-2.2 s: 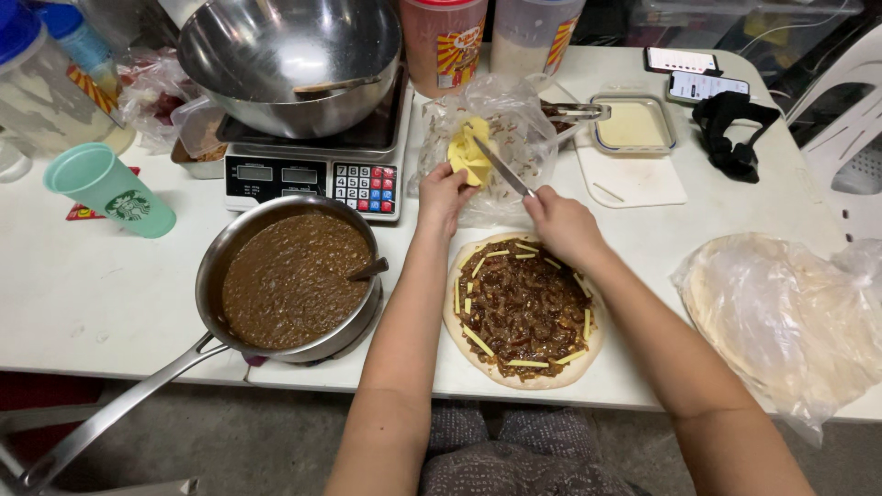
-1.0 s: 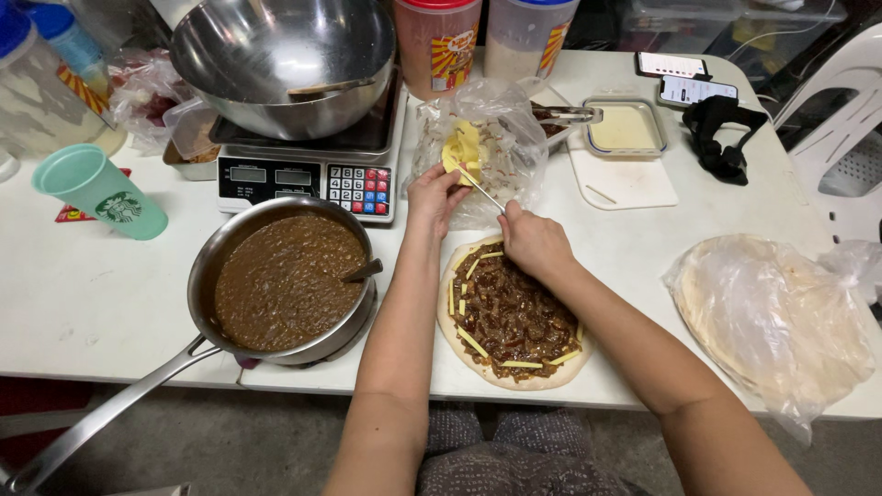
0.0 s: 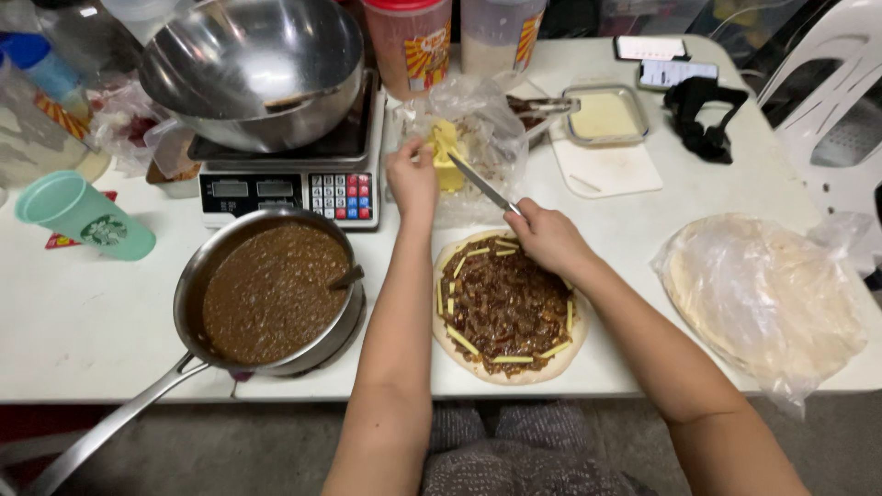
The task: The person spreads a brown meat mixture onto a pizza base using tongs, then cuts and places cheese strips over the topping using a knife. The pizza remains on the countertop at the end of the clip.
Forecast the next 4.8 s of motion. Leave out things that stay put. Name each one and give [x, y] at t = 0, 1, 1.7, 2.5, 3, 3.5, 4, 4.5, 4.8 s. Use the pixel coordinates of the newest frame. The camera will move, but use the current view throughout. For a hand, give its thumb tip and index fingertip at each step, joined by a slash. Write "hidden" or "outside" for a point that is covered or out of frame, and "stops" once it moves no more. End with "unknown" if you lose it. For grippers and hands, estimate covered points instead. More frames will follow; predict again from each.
steel kitchen knife: [499, 197] [537, 317] [523, 304] [534, 302] [530, 313] [574, 311] [576, 313] [548, 317] [539, 312]
thin cheese slice: [442, 186] [497, 274] [487, 262] [484, 261] [483, 267] [488, 266] [492, 266] [496, 265] [504, 265]
left hand: [426, 141]/[421, 134] [492, 270]/[502, 257] [486, 262]/[493, 245] [486, 257]/[493, 244] [481, 256]/[486, 246] [466, 321]/[482, 318] [470, 322]/[489, 321] [495, 264]/[499, 243] [503, 264]/[505, 242]
right hand: [507, 213]/[517, 220] [561, 331]/[549, 355] [529, 330]/[541, 319] [542, 327]/[541, 315] [550, 330]/[523, 341] [587, 330]/[561, 336] [589, 331]/[563, 339] [555, 346]/[557, 340] [548, 340]/[553, 324]

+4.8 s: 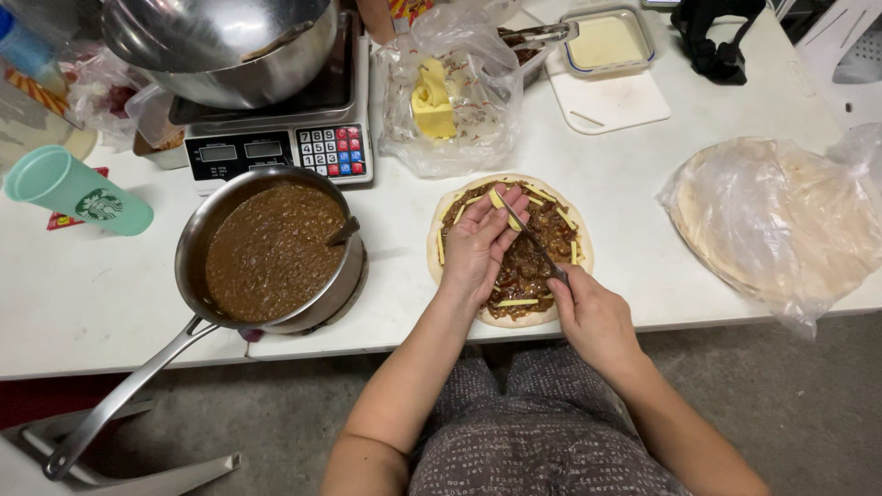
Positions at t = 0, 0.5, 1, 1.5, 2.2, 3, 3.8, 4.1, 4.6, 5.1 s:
steel kitchen knife: [543, 255] [542, 251] [549, 252] [567, 260] [607, 254] [562, 258] [553, 250] [560, 243] [576, 265] [644, 252]
thin cheese slice: [504, 211] [507, 212] [505, 210] [504, 219] [512, 213] [522, 207] [523, 207] [518, 207] [526, 214] [554, 235]
cheese strip: hidden hidden hidden [512, 224] [539, 277] [532, 287] stops
cheese strip: hidden hidden hidden hidden hidden hidden hidden [530, 205] [545, 231] [552, 245]
left hand: [503, 210]/[504, 187] [505, 210]/[509, 189] [503, 203]/[508, 186] [508, 209]/[513, 200] [540, 287]/[540, 278] [517, 208]/[522, 186] [519, 206]/[526, 186] [516, 205]/[522, 187] [532, 206]/[536, 200] [569, 238]/[563, 233]
right hand: [553, 282]/[557, 267] [550, 278]/[556, 262] [553, 273]/[542, 268] [584, 281]/[560, 291] [616, 273]/[589, 278] [566, 285]/[571, 270] [560, 275]/[566, 258] [567, 270]/[571, 251] [596, 287]/[569, 294] [652, 273]/[623, 276]

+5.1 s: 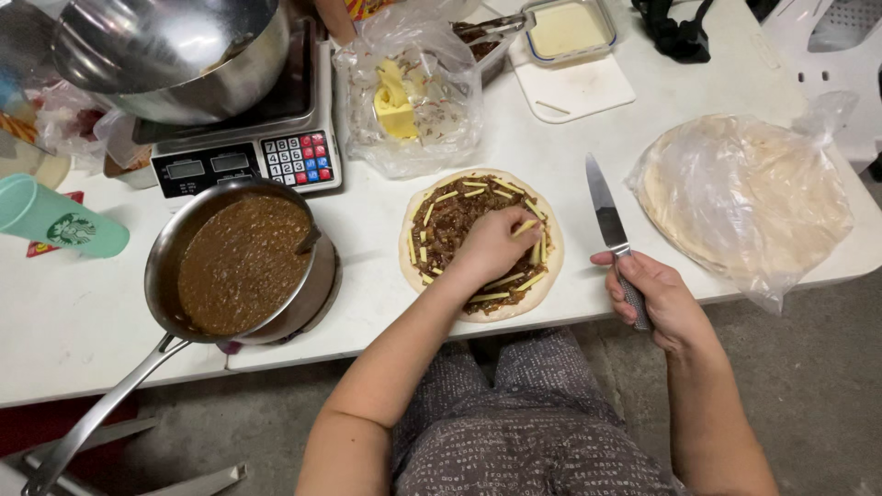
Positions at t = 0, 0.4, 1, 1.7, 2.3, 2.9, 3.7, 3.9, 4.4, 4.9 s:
steel kitchen knife: [615, 238] [610, 242] [607, 244] [544, 241] [541, 243] [590, 223] [595, 233] [593, 234] [563, 241] [557, 224]
thin cheese slice: [525, 227] [523, 232] [508, 217] [505, 198] [508, 196] [511, 202] [521, 218] [519, 215] stops
cheese strip: hidden hidden hidden hidden hidden [561, 172] hidden hidden hidden [501, 180]
left hand: [540, 230]/[535, 225] [531, 238]/[529, 230] [522, 224]/[517, 219] [504, 200]/[507, 179] [506, 199]/[509, 180] [510, 190]/[510, 180] [516, 211]/[505, 204] [512, 212]/[504, 197] [511, 176]/[525, 159] [492, 168]/[500, 159]
right hand: [623, 259]/[596, 263] [619, 262]/[592, 268] [615, 266]/[590, 270] [552, 272]/[557, 257] [548, 269]/[554, 255] [590, 249]/[597, 236] [596, 257]/[600, 249] [594, 255]/[598, 247] [573, 264]/[550, 266] [573, 244]/[543, 254]

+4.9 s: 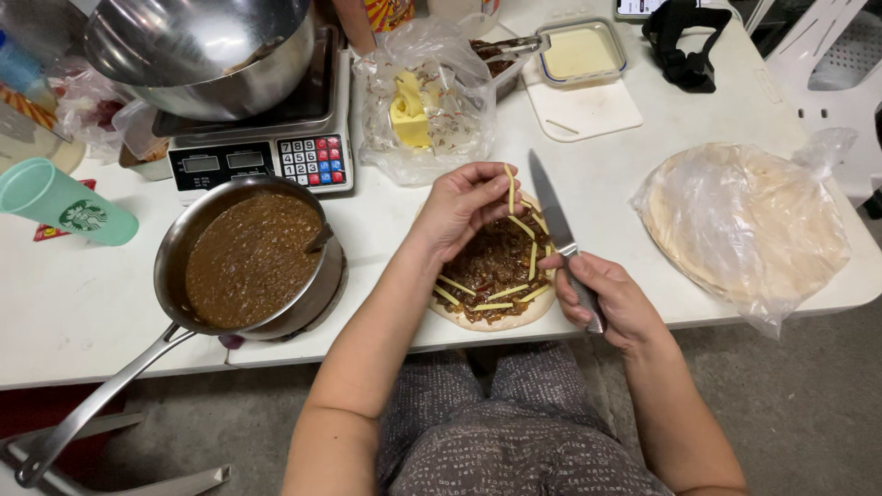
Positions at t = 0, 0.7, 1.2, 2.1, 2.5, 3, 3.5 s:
steel kitchen knife: [562, 238] [593, 245] [602, 240] [614, 239] [565, 247] [527, 245] [527, 235]
yellow cheese block: [409, 128] [409, 128] [419, 98] [404, 89] [435, 173] [476, 198] [483, 199]
cheese strip: [511, 192] [490, 217] [480, 219] [480, 219] [480, 219] hidden hidden
left hand: [502, 180]/[510, 172] [480, 212]/[485, 210] [405, 99]/[409, 82] [417, 89]/[394, 73] [438, 175]/[440, 153] [491, 202]/[486, 185] [501, 203]/[497, 184]
right hand: [578, 258]/[547, 267] [603, 265]/[575, 272] [606, 260]/[580, 261] [615, 257]/[588, 258] [565, 272]/[551, 272] [531, 271]/[537, 259] [534, 262]/[544, 258]

